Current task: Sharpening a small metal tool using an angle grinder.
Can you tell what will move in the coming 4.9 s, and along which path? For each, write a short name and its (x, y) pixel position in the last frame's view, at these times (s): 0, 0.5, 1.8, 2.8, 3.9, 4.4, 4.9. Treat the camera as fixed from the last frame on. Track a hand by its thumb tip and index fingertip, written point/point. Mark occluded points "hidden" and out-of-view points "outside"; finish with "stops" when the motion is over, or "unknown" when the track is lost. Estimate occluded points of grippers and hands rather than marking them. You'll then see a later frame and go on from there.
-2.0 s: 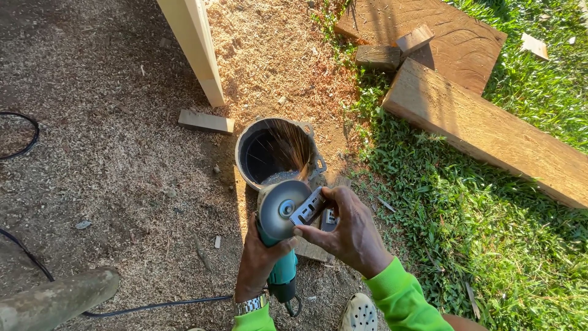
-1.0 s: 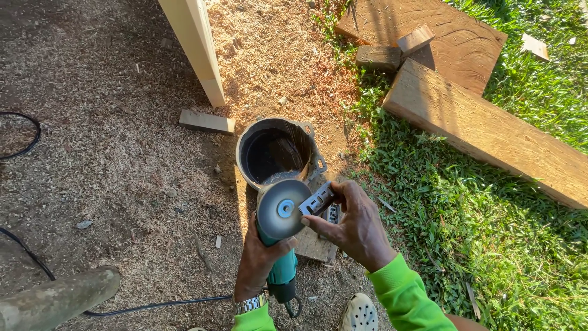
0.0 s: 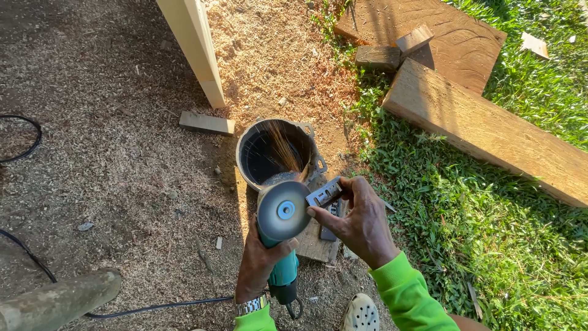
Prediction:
slotted metal planer blade: (325, 193) (330, 190) (295, 221) (303, 215) (316, 200) (321, 196) (324, 193)
right hand: (311, 213)/(341, 184) (316, 209)/(348, 180) (289, 250)/(313, 203) (295, 240)/(321, 197) (305, 222)/(334, 189) (307, 216)/(337, 187) (309, 212)/(342, 184)

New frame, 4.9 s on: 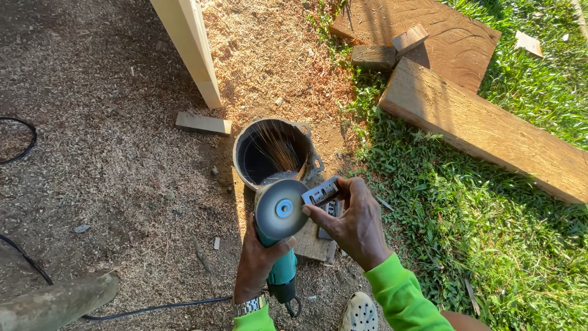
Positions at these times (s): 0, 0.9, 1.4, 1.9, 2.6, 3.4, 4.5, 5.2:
teal angle grinder: (278, 230) (272, 225) (272, 224) (273, 226) (274, 228) (277, 229) (278, 230) (236, 229)
slotted metal planer blade: (322, 192) (295, 219) (291, 219) (292, 219) (298, 215) (306, 207) (317, 195) (314, 173)
left hand: (293, 241)/(276, 210) (281, 235)/(268, 206) (284, 234)/(265, 205) (289, 240)/(266, 206) (289, 239)/(271, 209) (290, 239)/(273, 212) (292, 240)/(275, 210) (252, 231)/(242, 210)
right hand: (307, 211)/(339, 183) (288, 247)/(313, 200) (285, 248)/(309, 199) (286, 247)/(310, 199) (290, 243)/(314, 197) (296, 232)/(323, 191) (306, 216)/(334, 182) (306, 185)/(329, 159)

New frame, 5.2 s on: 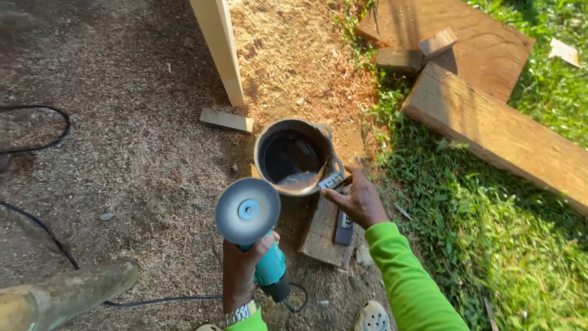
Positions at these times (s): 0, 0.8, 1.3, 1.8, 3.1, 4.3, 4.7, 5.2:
teal angle grinder: (254, 234) (205, 251) (214, 250) (223, 246) (244, 249) (246, 238) stops
slotted metal planer blade: (332, 181) (300, 169) (284, 163) (329, 166) (325, 201) (277, 227) (275, 229) (274, 231)
left hand: (269, 237)/(260, 214) (230, 249)/(219, 226) (240, 248)/(229, 226) (251, 248)/(245, 226) (272, 255)/(259, 227) (265, 246)/(236, 223) stops
right hand: (323, 193)/(348, 168) (285, 192)/(282, 174) (283, 176)/(290, 148) (348, 160)/(321, 171) (344, 192)/(313, 204) (271, 255)/(291, 202) (268, 258)/(288, 205) (267, 262)/(287, 207)

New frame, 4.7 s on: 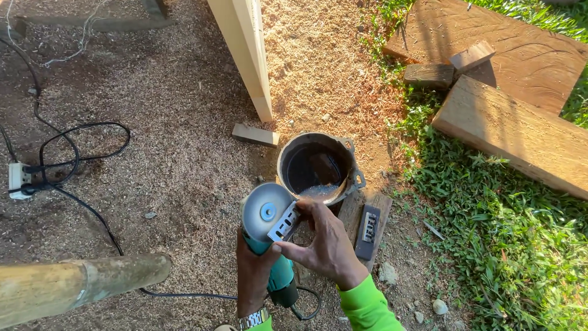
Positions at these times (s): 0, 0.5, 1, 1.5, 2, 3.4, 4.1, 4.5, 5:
slotted metal planer blade: (284, 222) (283, 223) (284, 223) (286, 222) (288, 221) (300, 210) (308, 204) (310, 200) (303, 212)
right hand: (275, 247)/(298, 200) (273, 250)/(297, 203) (276, 250)/(299, 202) (278, 249)/(299, 199) (280, 245)/(302, 199) (290, 230)/(312, 195) (296, 221)/(320, 191) (297, 219)/(322, 189) (293, 234)/(318, 193)

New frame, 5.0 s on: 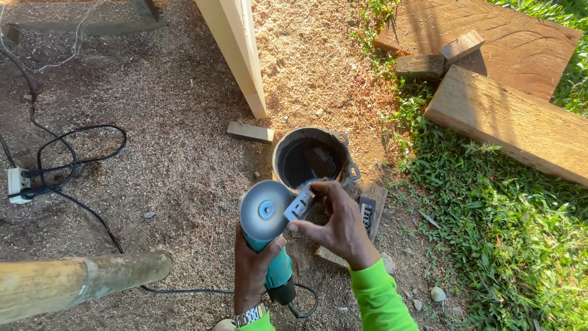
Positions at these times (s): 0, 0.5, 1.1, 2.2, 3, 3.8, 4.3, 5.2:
slotted metal planer blade: (300, 205) (281, 219) (281, 218) (285, 216) (293, 211) (299, 204) (304, 200) (311, 193)
right hand: (290, 227)/(314, 186) (276, 246)/(297, 198) (275, 247)/(295, 197) (280, 241)/(298, 195) (285, 234)/(306, 194) (290, 226)/(312, 188) (293, 220)/(316, 185) (298, 211)/(323, 182)

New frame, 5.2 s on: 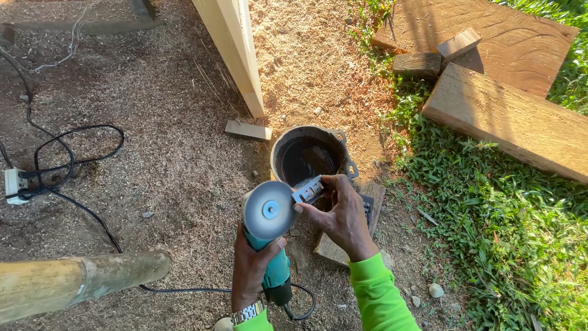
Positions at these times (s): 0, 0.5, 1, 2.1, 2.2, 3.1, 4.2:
slotted metal planer blade: (309, 190) (278, 217) (278, 217) (282, 215) (283, 215) (289, 209) (299, 197)
right hand: (296, 209)/(321, 180) (273, 244)/(295, 197) (272, 244)/(295, 196) (277, 241)/(297, 194) (277, 239)/(297, 193) (281, 232)/(303, 191) (288, 219)/(312, 183)

